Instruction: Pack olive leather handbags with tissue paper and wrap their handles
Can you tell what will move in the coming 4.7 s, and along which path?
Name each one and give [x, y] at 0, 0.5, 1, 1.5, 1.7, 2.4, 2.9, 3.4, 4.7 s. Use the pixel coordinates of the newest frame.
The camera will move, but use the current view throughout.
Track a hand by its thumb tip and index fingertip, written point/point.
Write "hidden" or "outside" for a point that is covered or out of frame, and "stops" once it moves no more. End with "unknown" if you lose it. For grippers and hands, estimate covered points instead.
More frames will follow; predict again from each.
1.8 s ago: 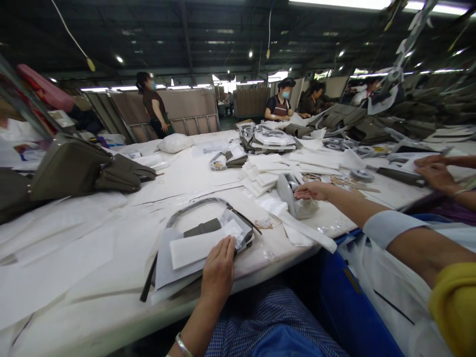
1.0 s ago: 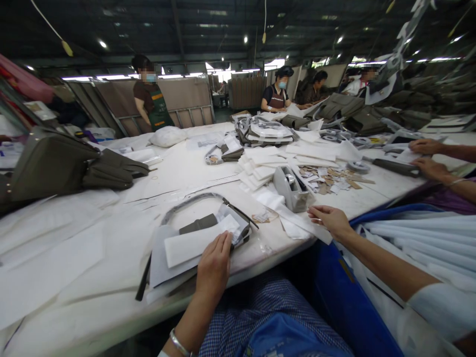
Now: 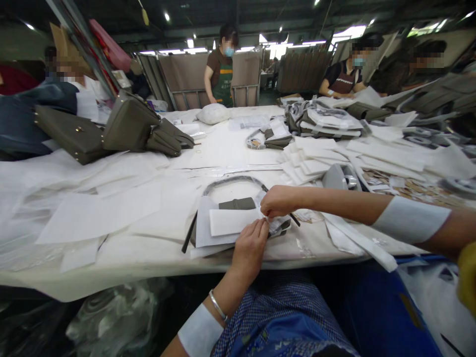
olive leather handbag with wrapped handle: [235, 217] [236, 217] [237, 217] [238, 216] [238, 217] [236, 217] [238, 217] [240, 211] [237, 204]
left hand: [262, 236]/[268, 222] [265, 236]/[271, 224] [264, 237]/[271, 225] [263, 237]/[271, 225] [264, 239]/[272, 224] [262, 240]/[272, 227] [247, 241]/[258, 222] [224, 237]/[236, 221] [222, 234]/[227, 216]
right hand: [271, 217]/[271, 218] [266, 217]/[264, 216] [261, 212]/[258, 205] [255, 197]/[247, 192] [263, 217]/[247, 193] [267, 228]/[258, 206] [277, 235]/[264, 216] [274, 239]/[271, 233] [321, 201]/[322, 204]

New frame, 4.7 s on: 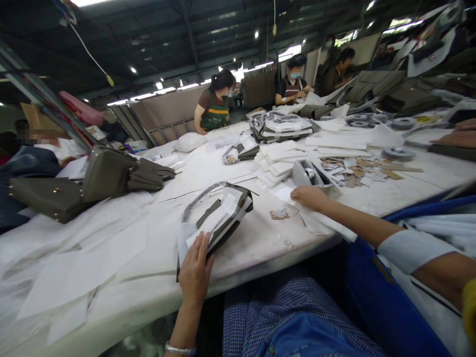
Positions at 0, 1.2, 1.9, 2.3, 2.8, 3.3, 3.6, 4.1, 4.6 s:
olive leather handbag with wrapped handle: [216, 220] [212, 218] [211, 218] [210, 214] [210, 209] [238, 208] [255, 228] [251, 229] [250, 228]
small white tissue paper piece: hidden hidden hidden hidden [257, 253] [258, 280] stops
left hand: [209, 252]/[207, 234] [207, 251]/[204, 232] [207, 251]/[203, 231] [205, 250]/[199, 230] [202, 244]/[196, 223] [224, 241]/[228, 225] [249, 257]/[256, 244] stops
right hand: [292, 196]/[294, 199] [270, 197]/[269, 199] [240, 229]/[237, 217] unknown

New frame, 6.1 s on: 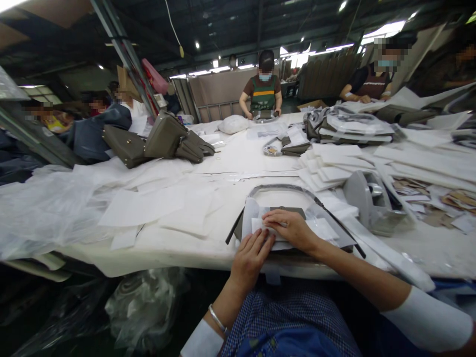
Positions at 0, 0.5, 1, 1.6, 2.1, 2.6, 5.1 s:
small white tissue paper piece: [259, 224] [264, 237] [263, 241] [263, 234] [263, 233] [263, 233] hidden
right hand: [268, 223]/[263, 225] [273, 237]/[263, 239] [273, 252]/[267, 254] [261, 213]/[259, 217] [262, 207]/[266, 212] [278, 232]/[267, 221] unknown

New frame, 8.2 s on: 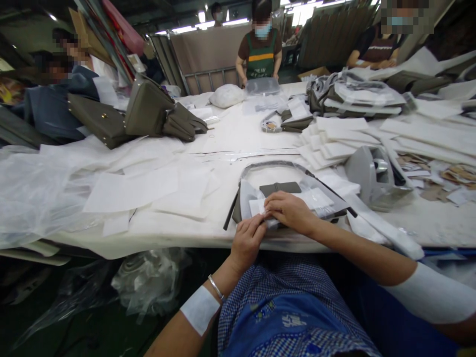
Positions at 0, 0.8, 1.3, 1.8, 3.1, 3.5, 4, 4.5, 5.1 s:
left hand: [263, 230]/[268, 225] [261, 228]/[271, 214] stops
right hand: [267, 211]/[267, 213] [286, 196]/[285, 194] [401, 170]/[398, 181] [418, 156]/[412, 164] [294, 219]/[295, 222] [269, 213]/[270, 212] [266, 212]/[266, 208] [261, 209]/[259, 197] [253, 198]/[245, 183]

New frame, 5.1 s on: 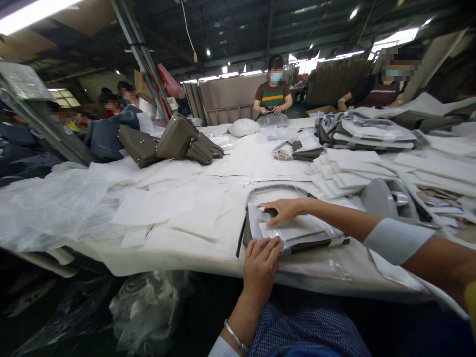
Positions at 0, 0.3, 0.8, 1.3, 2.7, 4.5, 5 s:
olive leather handbag with wrapped handle: [289, 225] [286, 225] [291, 225] [287, 213] hidden hidden hidden
left hand: [278, 255]/[284, 243] [277, 254]/[283, 243] [261, 239]/[260, 227] [258, 216]/[235, 199] unknown
right hand: [267, 223]/[258, 206] [267, 223]/[260, 211] [302, 206]/[301, 198] [333, 194]/[332, 177] [434, 169]/[436, 167] outside unknown

